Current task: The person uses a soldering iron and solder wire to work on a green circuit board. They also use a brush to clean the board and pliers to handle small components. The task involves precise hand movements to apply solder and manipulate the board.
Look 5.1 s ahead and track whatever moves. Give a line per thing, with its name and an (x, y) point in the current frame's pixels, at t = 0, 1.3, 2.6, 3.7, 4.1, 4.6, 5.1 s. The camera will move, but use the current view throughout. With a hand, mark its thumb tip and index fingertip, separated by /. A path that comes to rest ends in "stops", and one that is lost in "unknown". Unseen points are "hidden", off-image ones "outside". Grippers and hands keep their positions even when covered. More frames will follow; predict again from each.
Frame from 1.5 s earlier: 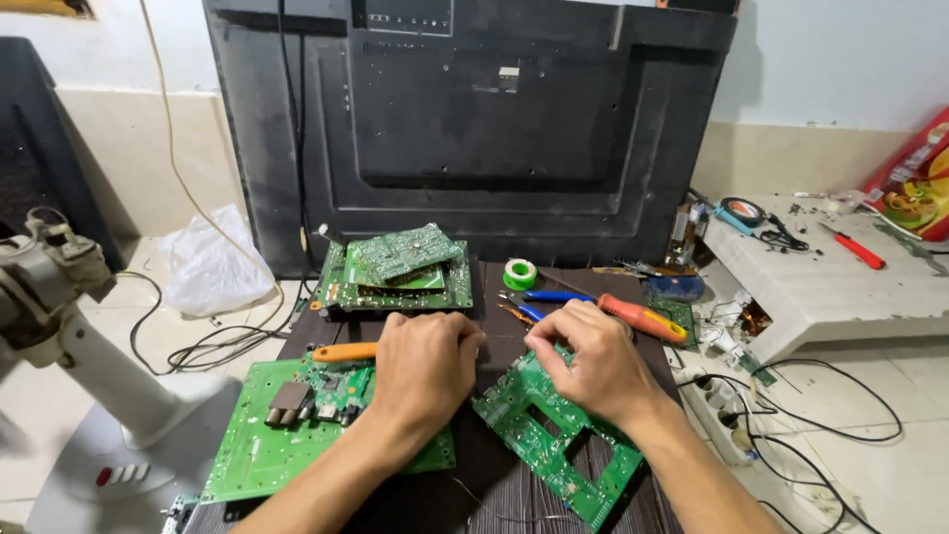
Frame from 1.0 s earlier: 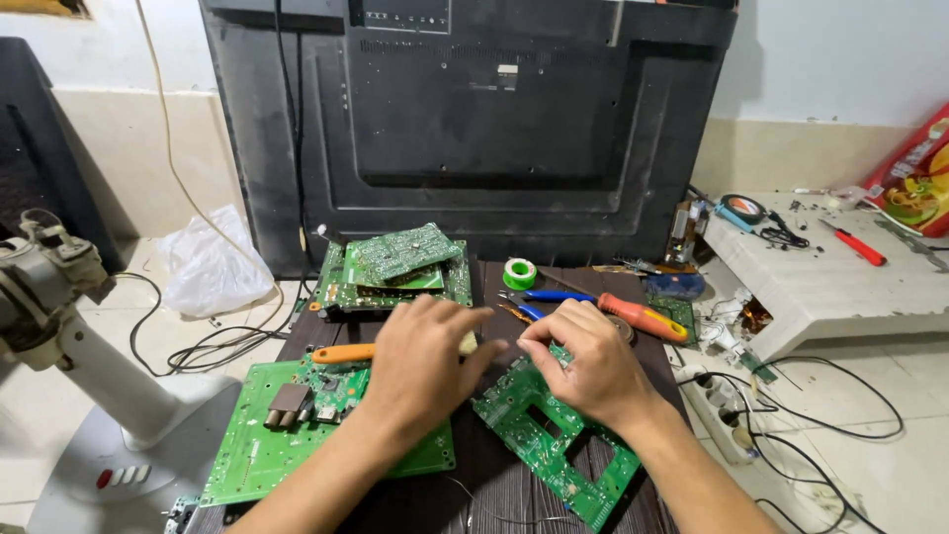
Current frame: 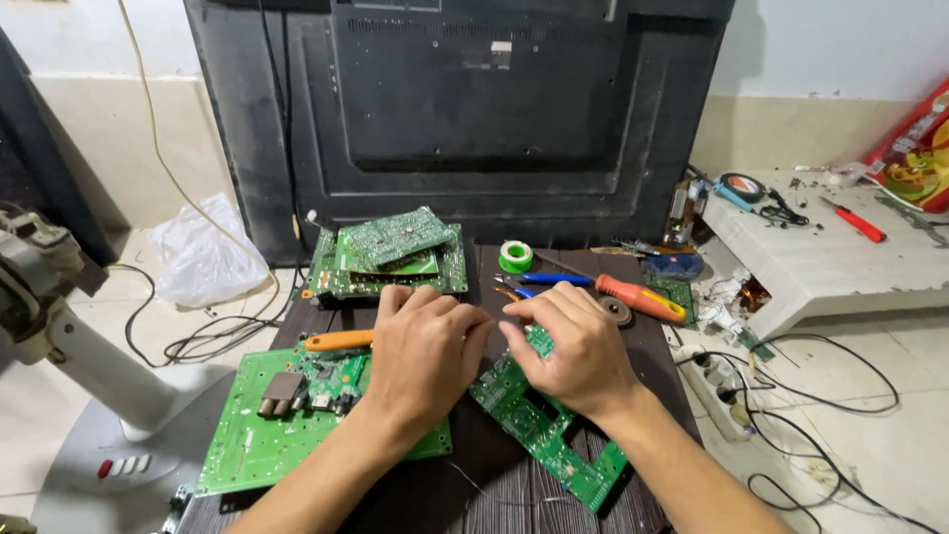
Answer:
green circuit board with two rectangular cutouts: (553, 423) (553, 423) (553, 423) (572, 425) (591, 445) stops
soldering iron with orange-red handle: hidden hidden outside (817, 415) (879, 333) (721, 376) (706, 384)
left hand: (485, 320)/(481, 325) (499, 324)/(488, 328) (497, 351)/(494, 344) (509, 359)/(500, 356) (521, 384)/(517, 381) (527, 379)/(517, 385) (554, 394)/(536, 393)
right hand: (504, 320)/(509, 317) (507, 331)/(522, 339) outside unknown

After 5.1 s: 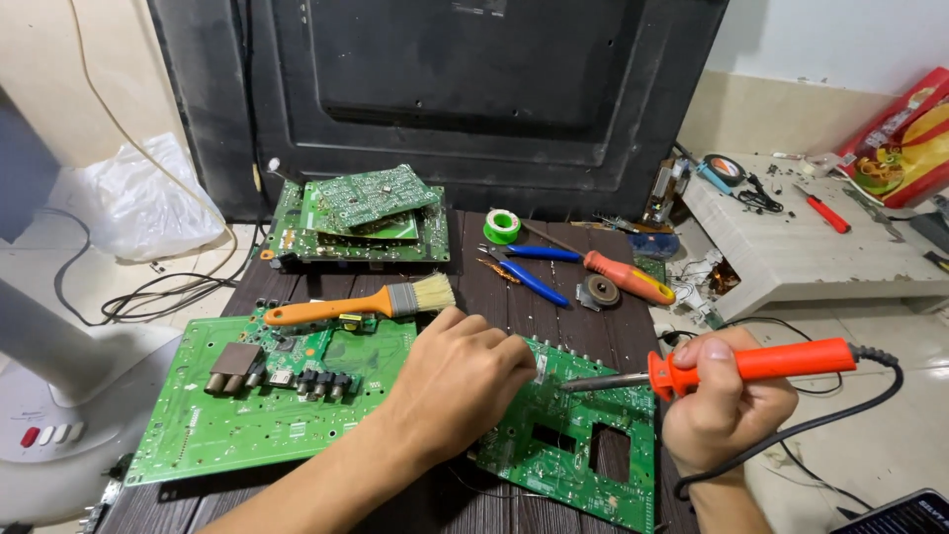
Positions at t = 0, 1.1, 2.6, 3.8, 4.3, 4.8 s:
green circuit board with two rectangular cutouts: (571, 430) (572, 430) (578, 431) (584, 431) (590, 424) (594, 413)
soldering iron with orange-red handle: (700, 371) (714, 369) (740, 449) (692, 487) (673, 491) (689, 467)
left hand: (536, 373)/(517, 371) (527, 367)/(513, 375) (538, 397)/(528, 416) (536, 394)/(515, 420) (547, 397)/(525, 414) (543, 399)/(534, 411)
right hand: (714, 348)/(687, 363) (733, 348)/(703, 359) (764, 437)/(740, 453) (725, 488)/(704, 482) (664, 511)/(681, 490) (700, 476)/(695, 480)

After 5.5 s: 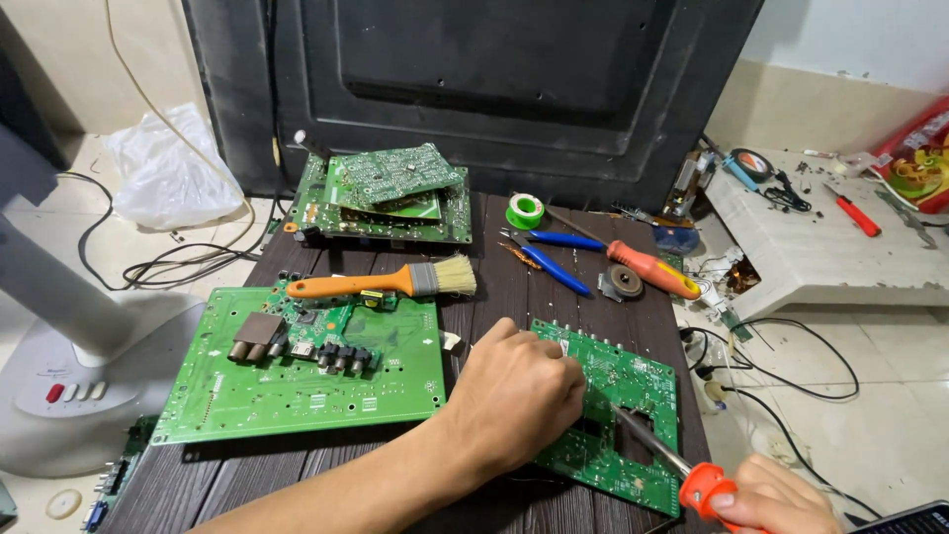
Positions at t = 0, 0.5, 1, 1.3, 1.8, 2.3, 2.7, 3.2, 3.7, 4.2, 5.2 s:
right hand: (702, 515)/(710, 509) (695, 512)/(696, 498) (681, 506)/(689, 502) (721, 493)/(705, 480) (714, 509)/(723, 504) (714, 490)/(724, 533) (700, 497)/(700, 514) (695, 508)/(693, 498) (720, 504)/(719, 501) (712, 502)/(710, 512) (718, 503)/(753, 527)

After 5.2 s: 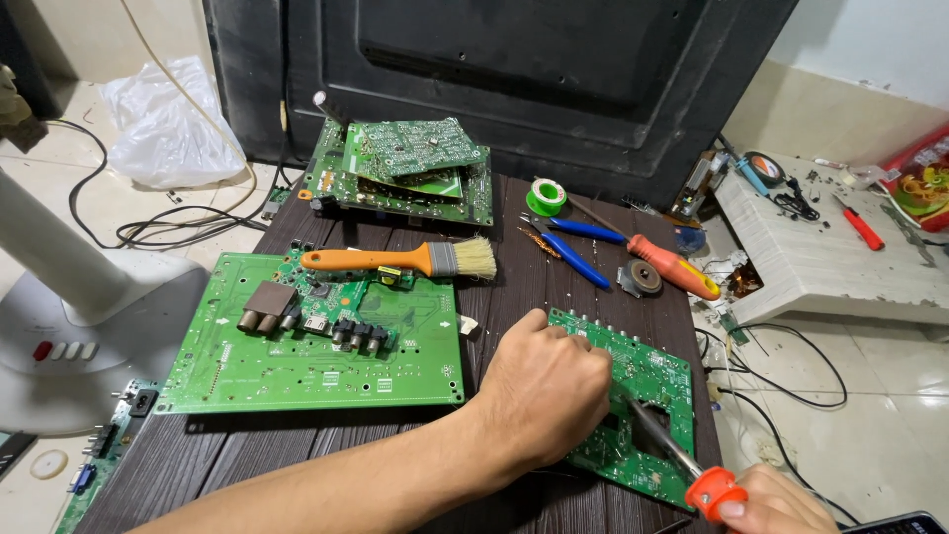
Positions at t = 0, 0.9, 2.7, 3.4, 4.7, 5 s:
soldering iron with orange-red handle: (716, 494) (718, 483) (737, 483) (727, 481) (693, 489) (710, 468)
right hand: (715, 503)/(747, 529) (733, 489)/(719, 490) (755, 471)/(730, 475) (746, 503)/(744, 485) (696, 499)/(686, 494) (749, 468)/(715, 472)

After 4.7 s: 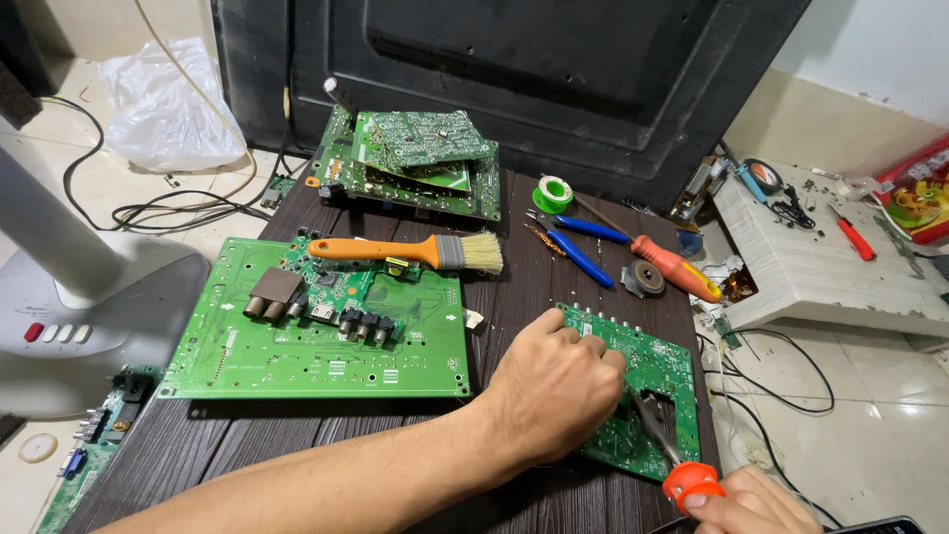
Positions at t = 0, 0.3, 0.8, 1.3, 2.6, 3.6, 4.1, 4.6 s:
soldering iron with orange-red handle: (694, 488) (714, 468) (767, 418) (763, 422) (740, 449) (754, 462) (745, 465) (746, 479)
right hand: (697, 498)/(687, 493) (753, 469)/(719, 472) (786, 385)/(763, 397) (787, 392)/(761, 405) (779, 435)/(753, 441) (816, 473)/(782, 466) (810, 468)/(781, 463) (798, 494)/(772, 484)

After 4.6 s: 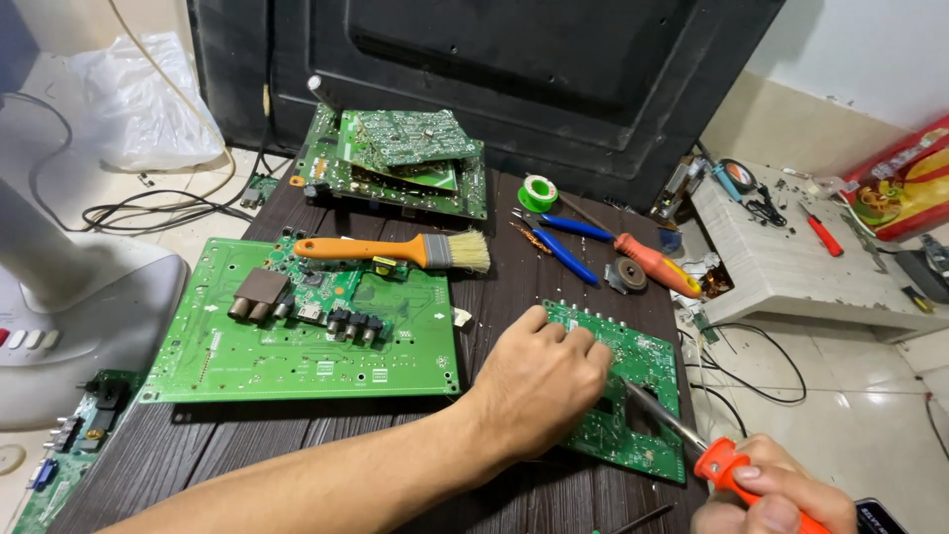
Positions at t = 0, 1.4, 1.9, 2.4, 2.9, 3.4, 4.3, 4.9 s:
soldering iron with orange-red handle: (728, 469) (749, 514) (735, 514) (728, 510) (728, 508) (726, 508) (724, 506) (725, 495)
left hand: (586, 364)/(577, 373) (562, 394)/(561, 390) (555, 396)/(559, 402) (558, 399)/(562, 403) (554, 398)/(561, 404) (547, 397)/(554, 407) stops
right hand: (777, 481)/(752, 472) (772, 526)/(754, 519) (764, 531)/(749, 521) (756, 531)/(744, 518) (753, 525)/(743, 517) (744, 531)/(740, 515) (720, 529)/(738, 516) (727, 502)/(740, 502)

